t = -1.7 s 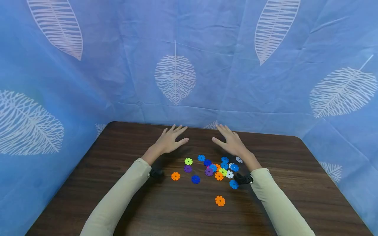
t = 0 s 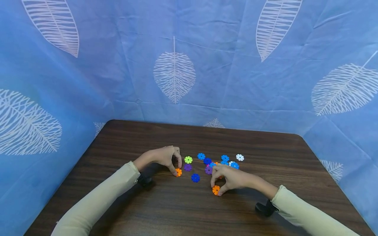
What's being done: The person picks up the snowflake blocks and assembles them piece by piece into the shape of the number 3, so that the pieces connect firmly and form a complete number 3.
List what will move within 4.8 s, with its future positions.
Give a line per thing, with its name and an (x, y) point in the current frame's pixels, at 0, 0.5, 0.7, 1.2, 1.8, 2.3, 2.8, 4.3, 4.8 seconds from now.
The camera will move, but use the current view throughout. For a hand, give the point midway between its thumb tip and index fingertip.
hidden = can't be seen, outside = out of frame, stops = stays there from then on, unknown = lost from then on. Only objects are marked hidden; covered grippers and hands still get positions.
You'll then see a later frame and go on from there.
orange snowflake block: (178, 172) (181, 170) (179, 171) (181, 159) (198, 137) (201, 131) (202, 132) (198, 133) (194, 131)
orange snowflake block: (216, 190) (212, 177) (211, 174) (212, 150) (211, 133) (209, 130) (208, 131) (205, 133) (200, 132)
left hand: (183, 173) (186, 171) (184, 172) (187, 158) (202, 135) (205, 129) (206, 129) (203, 131) (199, 129)
right hand: (219, 193) (215, 179) (214, 175) (215, 149) (217, 132) (215, 130) (213, 131) (208, 133) (212, 151)

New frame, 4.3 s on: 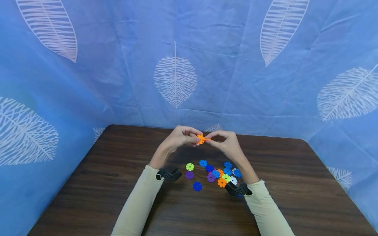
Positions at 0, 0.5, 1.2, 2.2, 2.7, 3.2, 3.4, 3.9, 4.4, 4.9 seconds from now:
orange snowflake block: (221, 183) (221, 183) (221, 181) (217, 142) (211, 136) stops
right hand: (210, 139) (214, 158) (226, 183) (221, 142) (216, 134) (214, 133) stops

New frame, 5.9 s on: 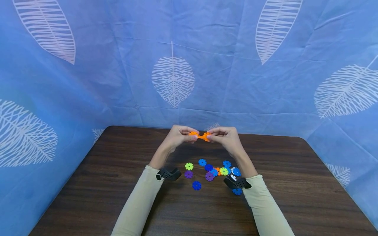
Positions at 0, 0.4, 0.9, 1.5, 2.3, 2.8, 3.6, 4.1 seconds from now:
orange snowflake block: (194, 135) (195, 133) (194, 133) (191, 138) (189, 137) stops
blue snowflake block: (237, 191) (237, 191) (237, 191) (237, 191) (237, 191) (236, 190) (226, 183) (215, 156)
right hand: (211, 134) (213, 132) (211, 131) (209, 141) (232, 180) (236, 189) (229, 184) (217, 155)

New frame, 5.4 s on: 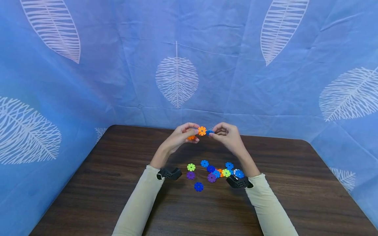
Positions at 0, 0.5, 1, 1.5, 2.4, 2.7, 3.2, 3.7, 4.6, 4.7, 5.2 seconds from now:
orange snowflake block: (191, 138) (190, 144) (190, 145) (191, 145) (183, 139) (183, 139) (183, 139) (184, 140) (188, 143) stops
orange snowflake block: hidden (196, 139) (196, 141) (196, 140) (188, 135) (188, 135) (188, 135) (188, 135) (192, 138) stops
orange snowflake block: (202, 131) (200, 135) (200, 136) (201, 135) (193, 130) (193, 130) (193, 131) (193, 131) (196, 133) stops
blue snowflake block: (209, 132) (207, 133) (207, 134) (207, 134) (199, 130) (199, 130) (199, 131) (199, 131) (203, 132) stops
brown snowflake block: (234, 172) (234, 172) (234, 172) (234, 172) (234, 172) (234, 172) (234, 172) (231, 170) (222, 139) (220, 134) (215, 132)
right hand: (215, 133) (212, 134) (211, 135) (211, 135) (222, 159) (239, 174) (243, 181) (236, 172) (225, 141) (224, 135) (222, 130)

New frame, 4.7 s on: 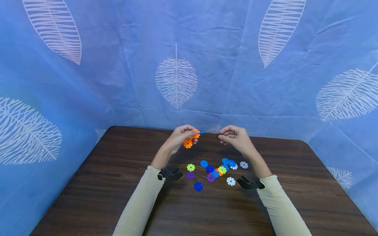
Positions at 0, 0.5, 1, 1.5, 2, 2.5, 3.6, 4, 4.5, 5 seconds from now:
orange snowflake block: (196, 134) (197, 135) (197, 134) (197, 134) (199, 133) (198, 135) (198, 133) (194, 130) (190, 130) (190, 131)
brown snowflake block: (220, 134) (215, 132) (213, 134) (211, 136) (213, 134) (211, 137) (210, 134) (207, 132) (203, 132) (203, 134)
left hand: (201, 133) (203, 133) (203, 133) (203, 132) (209, 133) (208, 135) (211, 133) (206, 129) (202, 129) (203, 131)
right hand: (224, 136) (221, 130) (217, 132) (215, 134) (218, 133) (216, 135) (217, 132) (215, 137) (216, 164) (213, 177)

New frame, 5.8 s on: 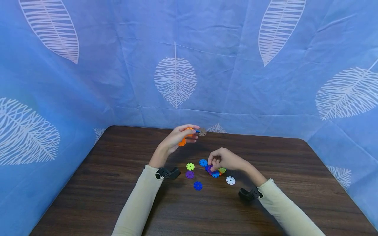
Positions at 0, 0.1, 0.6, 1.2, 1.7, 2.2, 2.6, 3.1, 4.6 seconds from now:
orange snowflake block: (182, 142) (182, 142) (183, 142) (185, 144) (186, 151) (185, 153) (185, 153) (186, 153) (180, 150)
orange snowflake block: hidden hidden (186, 136) (188, 139) (188, 145) (186, 148) (186, 147) (187, 146) (181, 143)
orange snowflake block: (190, 130) (189, 130) (189, 131) (191, 135) (189, 140) (188, 142) (188, 142) (189, 141) (182, 138)
brown snowflake block: (203, 132) (202, 131) (201, 129) (202, 129) (199, 133) (198, 134) (198, 134) (199, 133) (192, 130)
purple snowflake block: (210, 168) (210, 162) (209, 134) (207, 132) (206, 133) (204, 134) (204, 134) (205, 133) (198, 132)
right hand: (215, 168) (213, 161) (215, 133) (214, 132) (212, 134) (209, 134) (210, 135) (210, 135) (219, 161)

